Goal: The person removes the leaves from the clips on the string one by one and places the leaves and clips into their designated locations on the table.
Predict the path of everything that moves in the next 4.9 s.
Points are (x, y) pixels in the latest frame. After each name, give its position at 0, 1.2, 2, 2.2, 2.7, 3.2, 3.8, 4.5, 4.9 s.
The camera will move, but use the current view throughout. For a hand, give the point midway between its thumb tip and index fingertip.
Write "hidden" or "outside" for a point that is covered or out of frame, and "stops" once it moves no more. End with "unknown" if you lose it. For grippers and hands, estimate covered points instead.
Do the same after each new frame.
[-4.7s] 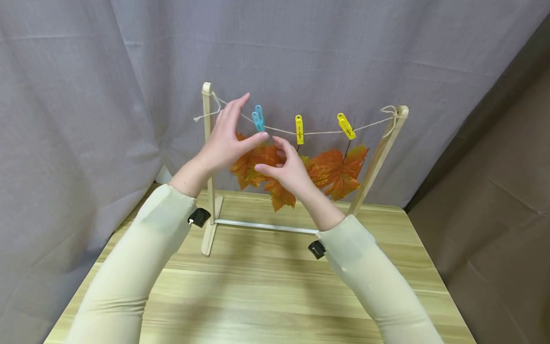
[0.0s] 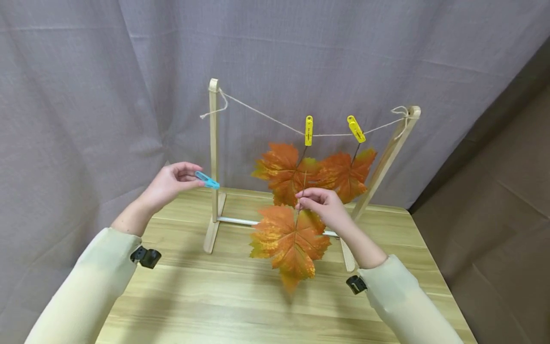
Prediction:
blue clothespin: (208, 181) (198, 237) (197, 254) (195, 255) (195, 256) (194, 257) (193, 262) stops
orange maple leaf: (290, 243) (345, 280) (357, 291) stops
left hand: (214, 177) (208, 234) (207, 253) (205, 252) (203, 255) (199, 257) (201, 249) (220, 202) (236, 182)
right hand: (307, 198) (363, 238) (377, 254) (378, 255) (378, 256) (382, 257) (378, 241) (369, 204) (359, 191)

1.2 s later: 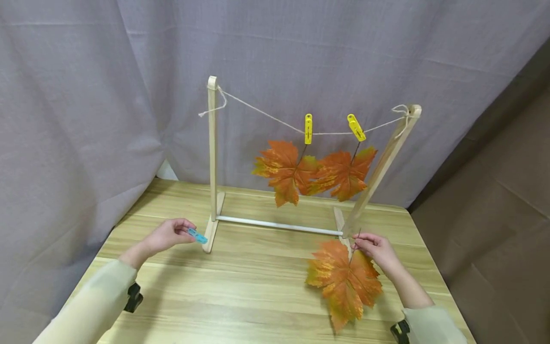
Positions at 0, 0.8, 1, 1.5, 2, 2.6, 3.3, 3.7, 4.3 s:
blue clothespin: (197, 236) (196, 254) (194, 254) (194, 255) (193, 256) (191, 261) stops
orange maple leaf: (345, 280) (356, 291) stops
left hand: (206, 233) (205, 252) (203, 251) (202, 254) (198, 256) (199, 248) (219, 200) (235, 181) (267, 152)
right hand: (362, 237) (376, 253) (377, 254) (378, 255) (381, 256) (377, 240) (369, 203) (359, 190) (344, 169)

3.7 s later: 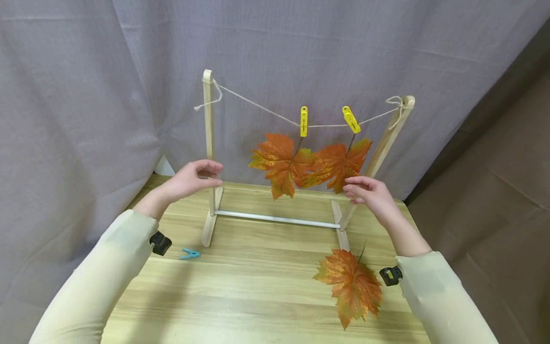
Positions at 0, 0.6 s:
left hand: (232, 175) (263, 146)
right hand: (355, 182) (339, 162)

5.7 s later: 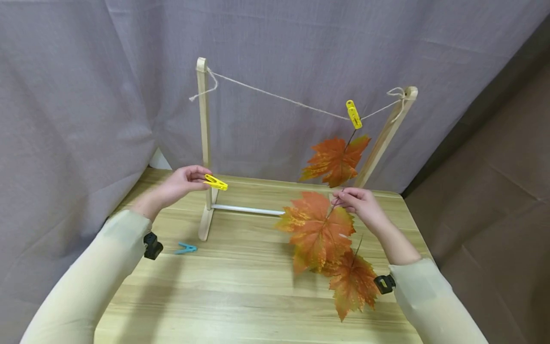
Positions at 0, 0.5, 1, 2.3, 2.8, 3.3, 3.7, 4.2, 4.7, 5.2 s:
yellow clothespin: (216, 183) (197, 197) (188, 209) (188, 223) (187, 228) stops
orange maple leaf: (318, 229) (329, 240) (337, 259) (340, 270) stops
left hand: (221, 180) (202, 196) (194, 209) (193, 225) (192, 229) (195, 210) (209, 197) (229, 186) (256, 167) (286, 148)
right hand: (343, 194) (357, 205) (364, 223) (365, 241) (371, 240) (370, 230) (370, 216) (371, 201) (367, 190) (366, 180)

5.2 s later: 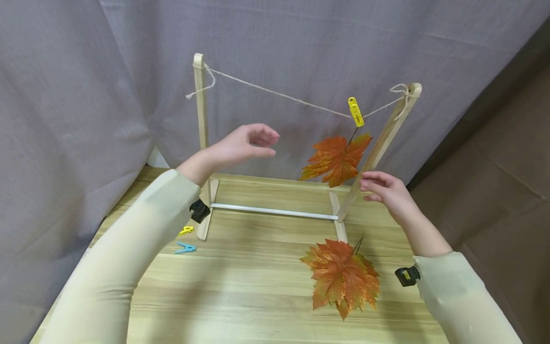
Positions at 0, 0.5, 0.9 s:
left hand: (286, 147) (323, 121) (352, 98)
right hand: (368, 179) (372, 163) (373, 143)

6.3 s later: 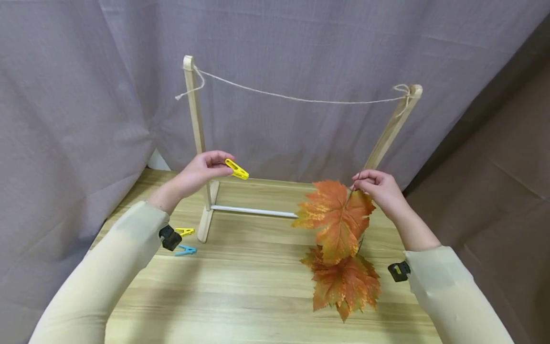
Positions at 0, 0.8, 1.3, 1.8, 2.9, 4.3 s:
yellow clothespin: (237, 169) (209, 192) (185, 210) (167, 227) (163, 245) (163, 251)
orange maple leaf: (337, 218) (343, 225) (347, 232) (353, 245) (353, 265) (351, 266)
left hand: (243, 166) (217, 190) (192, 207) (174, 223) (169, 245) (184, 198)
right hand: (361, 181) (367, 188) (371, 194) (375, 211) (379, 240) (384, 201)

